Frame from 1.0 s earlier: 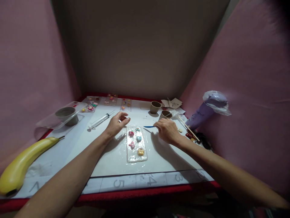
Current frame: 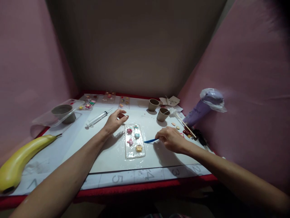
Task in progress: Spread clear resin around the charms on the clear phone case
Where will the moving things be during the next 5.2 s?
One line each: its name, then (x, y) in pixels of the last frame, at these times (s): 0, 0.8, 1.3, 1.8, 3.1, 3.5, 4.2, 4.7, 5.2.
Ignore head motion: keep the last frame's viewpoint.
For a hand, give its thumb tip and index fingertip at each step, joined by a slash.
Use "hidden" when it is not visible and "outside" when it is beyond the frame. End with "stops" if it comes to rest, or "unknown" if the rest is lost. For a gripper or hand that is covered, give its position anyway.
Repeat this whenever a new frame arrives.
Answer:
small blue plastic knife: (153, 140) (155, 136) (153, 142) (155, 147) (155, 147) (152, 130) (138, 128) (135, 129) (138, 129)
right hand: (163, 138)/(156, 140) (163, 136)/(157, 138) (163, 141)/(155, 144) (165, 146)/(156, 149) (163, 150)/(160, 149) (159, 132)/(155, 132) (145, 129)/(141, 131) (143, 130)/(139, 130) (148, 132)/(143, 131)

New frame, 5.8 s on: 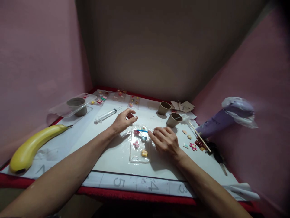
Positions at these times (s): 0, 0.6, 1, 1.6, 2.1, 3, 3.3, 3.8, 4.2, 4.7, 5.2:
small blue plastic knife: (145, 131) (149, 130) (149, 132) (153, 129) (148, 130) (140, 130) (140, 131) (143, 131) (147, 132) (148, 131) (150, 131)
left hand: (139, 117)/(136, 114) (138, 117)/(136, 114) (138, 118)/(136, 114) (138, 117)/(136, 114) (138, 117)/(136, 114) (134, 112)/(132, 110) stops
right hand: (154, 135)/(149, 133) (157, 134)/(153, 132) (156, 133)/(152, 133) (158, 132)/(155, 130) (156, 132)/(154, 130) (149, 132)/(144, 129) (149, 133)/(144, 129) (150, 133)/(146, 130) (154, 133)/(152, 131) stops

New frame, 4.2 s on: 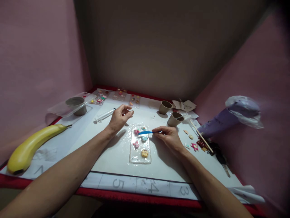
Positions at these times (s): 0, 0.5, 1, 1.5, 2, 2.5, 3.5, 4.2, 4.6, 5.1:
small blue plastic knife: (147, 132) (149, 131) (150, 131) (152, 128) (153, 128) (158, 123) (165, 124) (150, 112) (123, 122) (124, 124)
left hand: (134, 112)/(131, 110) (134, 112)/(131, 109) (134, 112)/(131, 109) (134, 111)/(131, 109) (130, 108)/(127, 107) (131, 110)/(129, 109) (172, 132)/(168, 133) (148, 119)/(143, 117) (120, 122)/(120, 122) (121, 123)/(122, 125)
right hand: (154, 133)/(152, 131) (155, 131)/(153, 131) (155, 132)/(154, 131) (158, 130)/(156, 128) (159, 131)/(156, 130) (160, 127)/(159, 129) (169, 129)/(157, 120) (170, 134)/(161, 123) (167, 128)/(159, 126) (164, 127)/(157, 128)

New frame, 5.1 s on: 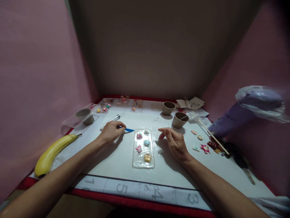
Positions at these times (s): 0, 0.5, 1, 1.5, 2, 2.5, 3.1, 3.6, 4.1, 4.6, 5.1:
small blue plastic knife: (126, 129) (126, 132) (126, 137) (125, 142) (126, 149) (125, 155) (121, 167) (131, 129) stops
left hand: (123, 129)/(125, 130) (124, 132)/(126, 133) (123, 136)/(126, 137) (122, 141)/(125, 142) (123, 147)/(125, 147) (121, 153)/(124, 153) (118, 162)/(119, 162) (129, 129)/(129, 129) (129, 131)/(131, 133) (126, 132)/(131, 132) (126, 132)/(130, 133)

